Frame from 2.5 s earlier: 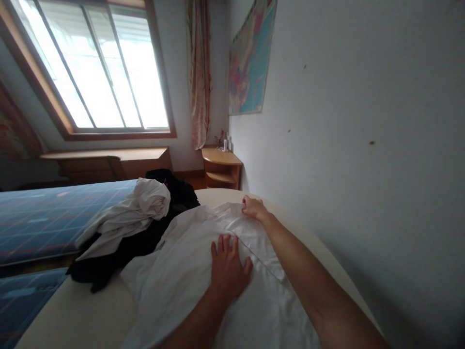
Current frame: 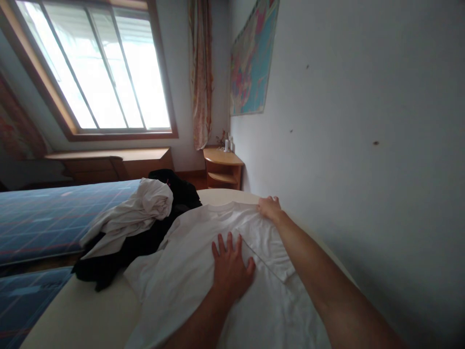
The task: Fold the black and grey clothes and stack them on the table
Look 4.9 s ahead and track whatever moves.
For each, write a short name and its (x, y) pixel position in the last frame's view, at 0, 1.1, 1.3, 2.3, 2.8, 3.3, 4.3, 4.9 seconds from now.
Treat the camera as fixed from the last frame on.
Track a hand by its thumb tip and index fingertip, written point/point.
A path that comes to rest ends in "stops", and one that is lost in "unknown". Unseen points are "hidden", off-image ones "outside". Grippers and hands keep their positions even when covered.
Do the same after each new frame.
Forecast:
light grey T-shirt: (220, 280) (220, 280) (221, 281) (226, 282) (233, 289) stops
left hand: (251, 258)/(240, 236) (251, 259)/(240, 237) (251, 259)/(238, 233) (255, 262)/(251, 242) (252, 262)/(253, 245) (243, 255)/(246, 245) (248, 257)/(249, 243) (249, 259)/(250, 243)
right hand: (260, 206)/(260, 206) (220, 215)/(222, 209) (225, 214)/(225, 211) (258, 218)/(260, 209) (283, 231)/(285, 226) (253, 251)/(256, 250) (260, 227)/(265, 220) (286, 238)/(291, 240)

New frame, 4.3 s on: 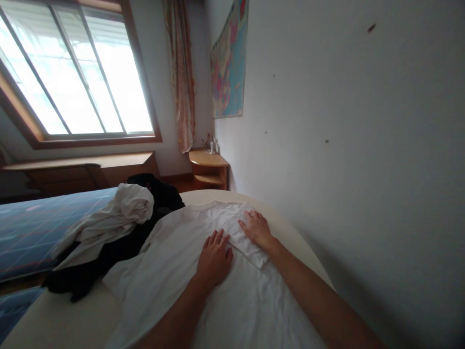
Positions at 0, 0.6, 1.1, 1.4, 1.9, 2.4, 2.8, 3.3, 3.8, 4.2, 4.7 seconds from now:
light grey T-shirt: (216, 280) (215, 283) (216, 286) (216, 287) (210, 287) (209, 288) (210, 290) (208, 294) (206, 293) (205, 291) (215, 279)
left hand: (228, 250)/(230, 237) (229, 251)/(231, 237) (227, 249)/(231, 242) (226, 249)/(231, 246) (229, 240)/(229, 227) (232, 246)/(236, 236) (234, 235)/(236, 230) (224, 232)/(227, 217) (218, 236)/(218, 225) (222, 239)/(219, 227) (239, 229)/(236, 218)
right hand: (240, 222)/(245, 215) (264, 229)/(268, 230) (264, 236)/(261, 232) (268, 234)/(266, 223) (249, 253)/(238, 236) (263, 281)/(262, 277) (255, 287)/(248, 276) (251, 297)/(239, 271) (234, 335)/(222, 305) (226, 265)/(221, 244) (238, 252)/(242, 233)

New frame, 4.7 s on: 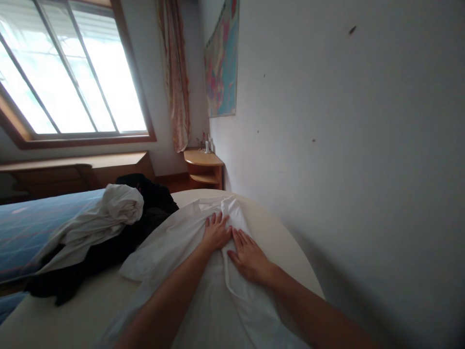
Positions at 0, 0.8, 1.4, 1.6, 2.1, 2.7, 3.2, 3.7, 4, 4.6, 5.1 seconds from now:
light grey T-shirt: (206, 277) (207, 265) (209, 262) (208, 262) (206, 260) (208, 262) (212, 276) (212, 267) (211, 264) (212, 277) (211, 289)
left hand: (230, 228)/(228, 217) (189, 210)/(192, 208) (198, 209)/(203, 206) (210, 221)/(207, 213) (213, 239)/(212, 226) (213, 236)/(212, 222) (212, 238)/(211, 226) (210, 228)/(209, 220) (211, 226)/(212, 220) (244, 275)/(257, 263) (235, 278)/(242, 276)
right hand: (228, 250)/(233, 231) (235, 241)/(236, 227) (235, 241)/(235, 228) (233, 230)/(235, 226) (209, 208)/(214, 201) (216, 211)/(217, 205) (228, 230)/(233, 220) unknown

